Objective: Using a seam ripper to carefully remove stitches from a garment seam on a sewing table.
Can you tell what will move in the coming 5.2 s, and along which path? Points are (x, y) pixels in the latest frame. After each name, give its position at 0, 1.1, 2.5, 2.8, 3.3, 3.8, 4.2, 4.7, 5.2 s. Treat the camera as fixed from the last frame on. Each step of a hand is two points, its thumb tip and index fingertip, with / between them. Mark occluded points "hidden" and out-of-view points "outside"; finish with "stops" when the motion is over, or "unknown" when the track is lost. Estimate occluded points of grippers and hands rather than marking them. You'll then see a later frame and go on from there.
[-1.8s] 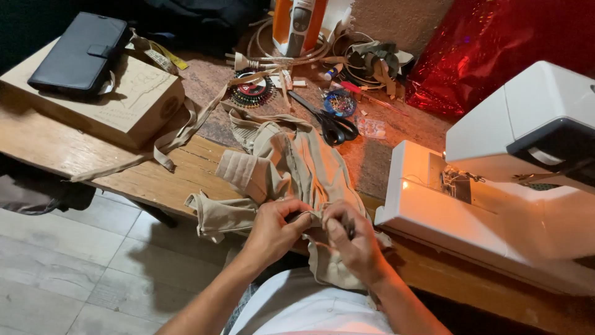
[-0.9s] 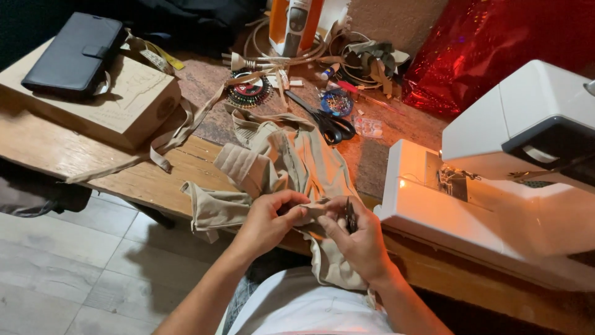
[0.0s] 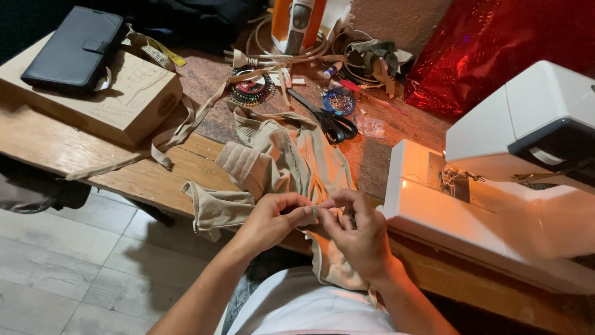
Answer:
small dark thread snips: (350, 217) (349, 216) (340, 221) (335, 222) (344, 216) (335, 219) (345, 216) (337, 218) (337, 219)
left hand: (313, 207)/(315, 215) (317, 209)/(318, 216) (315, 217)/(320, 218) (320, 219)/(322, 223) (318, 219)/(320, 221) (320, 220)/(321, 226) (316, 216)/(317, 221) stops
right hand: (323, 214)/(333, 200) (326, 213)/(322, 207) (321, 213)/(318, 210) (320, 212)/(318, 211) (323, 211)/(320, 206) (321, 211)/(317, 212) (327, 209)/(323, 205) (323, 212)/(321, 208) (323, 212)/(322, 210)

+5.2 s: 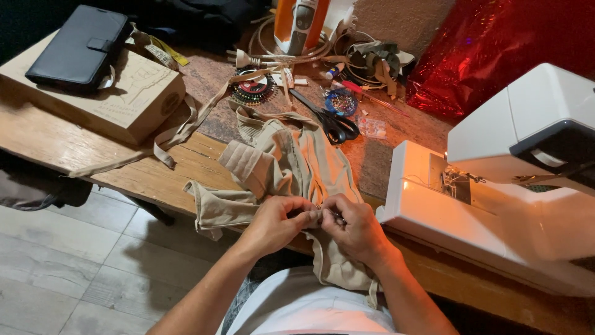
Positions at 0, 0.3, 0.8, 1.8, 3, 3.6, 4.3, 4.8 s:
right hand: (324, 212)/(323, 210) (328, 209)/(322, 206) (331, 205)/(327, 201) (322, 222)/(334, 235) (322, 221)/(335, 235) (326, 215)/(337, 232) (326, 216)/(331, 233) (325, 215)/(320, 222)

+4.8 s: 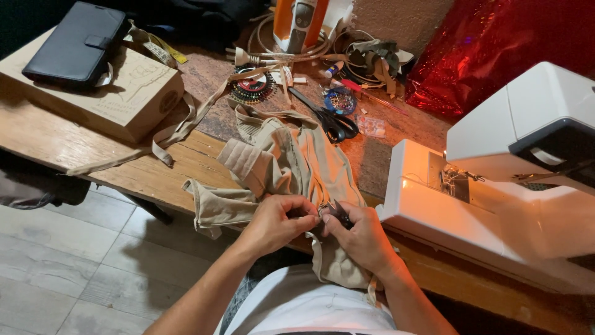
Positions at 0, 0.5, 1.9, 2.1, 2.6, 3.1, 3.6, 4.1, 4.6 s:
right hand: (324, 213)/(319, 221) (323, 215)/(320, 218) (325, 212)/(323, 212) (329, 210)/(329, 208) (319, 217)/(318, 209) (324, 213)/(324, 209) (322, 213)/(324, 212) (319, 211)/(322, 206) (322, 211)/(320, 212)

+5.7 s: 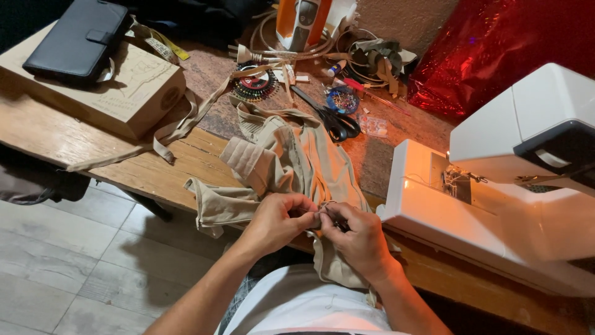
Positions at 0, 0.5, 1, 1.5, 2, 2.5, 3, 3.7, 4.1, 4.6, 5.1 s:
small dark thread snips: (340, 221) (340, 220) (347, 224) (344, 218) (352, 218) (348, 206) (338, 225) (345, 219) (355, 215) (343, 215) (345, 211)
left hand: (319, 213)/(318, 220) (321, 215)/(317, 221) (317, 220)/(321, 217) (304, 223)/(317, 209) (311, 213)/(315, 216) (312, 216)/(315, 220) (313, 215)/(316, 217) (307, 216)/(318, 217) (308, 213)/(313, 219) stops
right hand: (322, 219)/(322, 212) (326, 215)/(327, 213) (322, 219)/(327, 223) (327, 214)/(322, 210) (329, 209)/(331, 203) (331, 204)/(326, 209) (323, 221)/(319, 224) (321, 213)/(318, 207) (331, 205)/(333, 203) (317, 212)/(318, 208) (320, 209)/(315, 206)

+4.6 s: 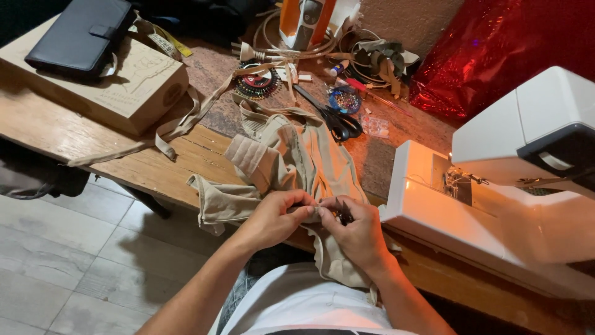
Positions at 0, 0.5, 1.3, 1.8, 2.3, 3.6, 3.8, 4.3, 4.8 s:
small dark thread snips: (344, 213) (346, 209) (352, 213) (344, 214) (345, 213) (349, 217) (349, 228) (316, 277) (342, 216)
left hand: (315, 212)/(318, 217) (313, 211)/(318, 217) (312, 211)/(318, 216) (312, 210)/(319, 216) (310, 212)/(320, 215) (310, 212)/(318, 217) (312, 205)/(317, 213) (307, 202)/(321, 201) (299, 210)/(314, 184)
right hand: (318, 210)/(319, 207) (321, 207)/(316, 204) (327, 206)/(326, 205) (320, 207)/(321, 205) (321, 207)/(320, 205) (329, 213)/(328, 211) (327, 226)/(324, 223) (303, 280)/(283, 269) (322, 210)/(319, 205)

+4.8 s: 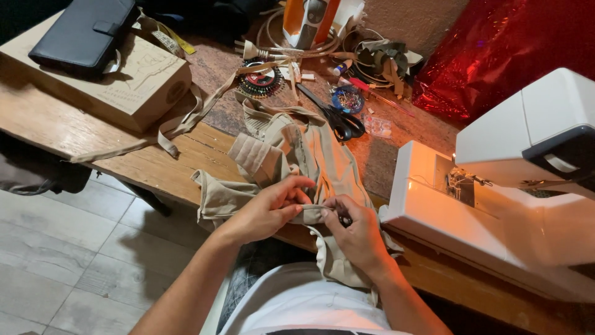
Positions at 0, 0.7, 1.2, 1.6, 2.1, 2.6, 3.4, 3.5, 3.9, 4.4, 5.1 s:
small dark thread snips: (344, 217) (346, 221) (333, 227) (333, 227) (333, 227) (331, 227) (337, 226) (338, 227) (344, 223) (352, 219) (358, 215)
left hand: (301, 210)/(316, 184) (312, 208)/(315, 198) (311, 206)/(315, 197) (311, 207)/(315, 197) (310, 207)/(315, 198) (310, 207)/(314, 197) (316, 217)/(324, 213) (318, 216)/(320, 220) (319, 208)/(321, 216) (317, 205)/(322, 210) (314, 210)/(321, 194)
right hand: (324, 211)/(321, 206) (345, 212)/(342, 209) (320, 223)/(334, 236) (319, 223)/(333, 237) (320, 223)/(335, 237) (318, 223)/(332, 236) (319, 221)/(325, 231) (320, 221)/(327, 232) (301, 254)/(318, 262) (333, 215)/(336, 213) (339, 203)/(340, 200)

